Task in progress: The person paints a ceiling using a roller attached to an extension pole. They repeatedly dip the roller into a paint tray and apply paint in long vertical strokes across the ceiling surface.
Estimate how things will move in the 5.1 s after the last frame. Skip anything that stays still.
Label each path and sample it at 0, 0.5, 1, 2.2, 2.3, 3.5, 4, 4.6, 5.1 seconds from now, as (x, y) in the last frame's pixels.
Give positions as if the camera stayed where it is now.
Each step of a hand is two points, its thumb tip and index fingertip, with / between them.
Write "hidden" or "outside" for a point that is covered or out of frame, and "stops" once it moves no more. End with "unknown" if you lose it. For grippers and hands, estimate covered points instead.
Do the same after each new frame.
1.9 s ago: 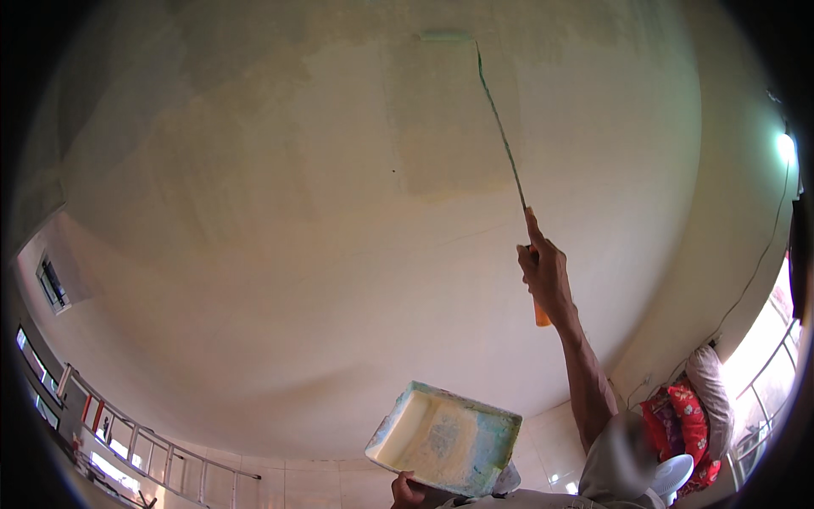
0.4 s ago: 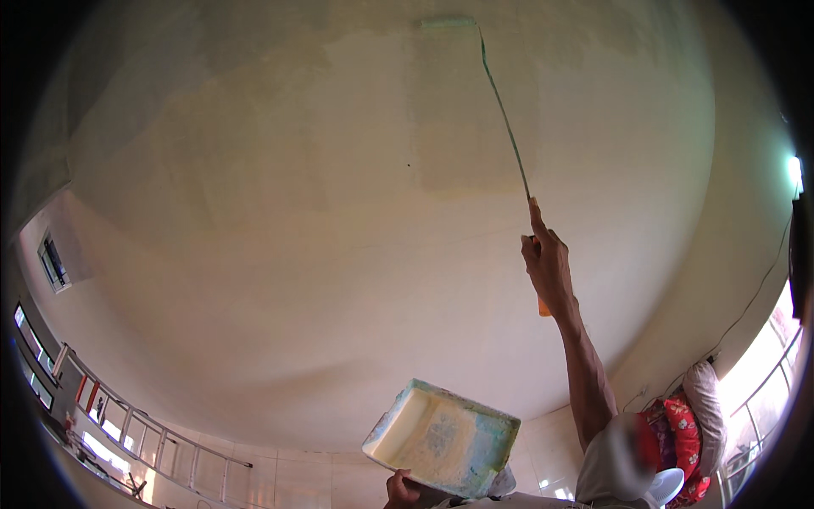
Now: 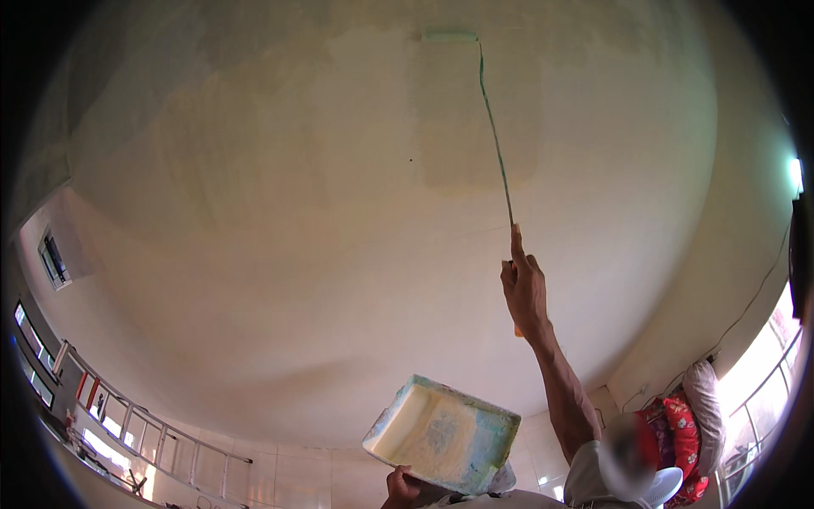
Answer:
long-handled green paint roller: (500, 155) (497, 240) (490, 230) (467, 240) (469, 261) (550, 221) (567, 139) (573, 173) (557, 260)
right hand: (507, 265)/(519, 226) (504, 350)/(515, 320) (507, 341)/(514, 309) (475, 360)/(486, 329) (475, 377)/(486, 346) (552, 331)/(564, 302) (576, 237)/(586, 204) (578, 270)/(589, 238) (561, 357)/(571, 332)

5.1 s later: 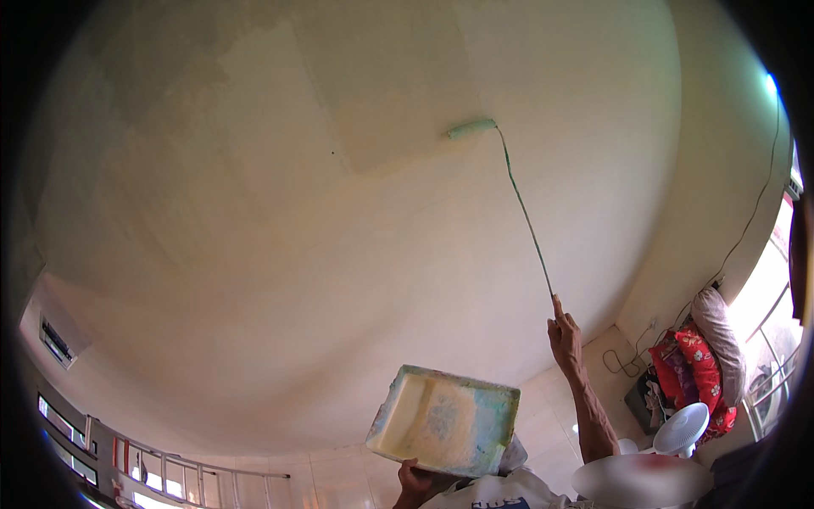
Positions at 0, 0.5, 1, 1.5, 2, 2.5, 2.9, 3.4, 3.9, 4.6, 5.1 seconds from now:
long-handled green paint roller: (528, 220) (534, 184) (532, 105) (535, 214) (537, 303) (521, 383) (515, 410) (502, 418) (499, 420) (504, 421) (507, 415)
right hand: (552, 323)/(557, 296) (557, 294)/(564, 263) (564, 217)/(569, 180) (559, 318)/(564, 289) (580, 403)/(581, 375) (597, 448)/(595, 432) (597, 445)/(597, 434) (587, 438)/(583, 433) (583, 439)/(580, 433) (591, 439)/(586, 433) (593, 436)/(589, 431)

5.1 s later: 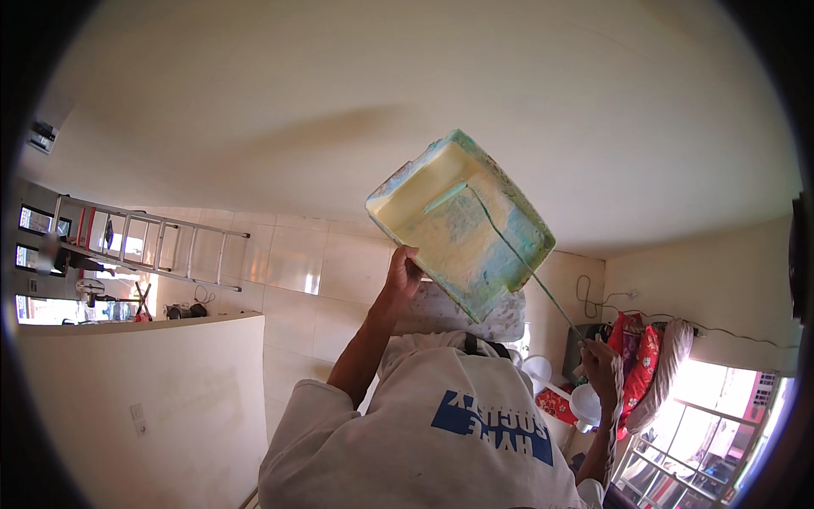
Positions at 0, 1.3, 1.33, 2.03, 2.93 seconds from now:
long-handled green paint roller: (524, 262) (512, 261) (512, 260) (501, 245) (500, 244)
right hand: (589, 351)/(589, 342) (578, 339)/(578, 333) (577, 339)/(577, 332) (561, 326)/(568, 312) (558, 320)/(570, 303)

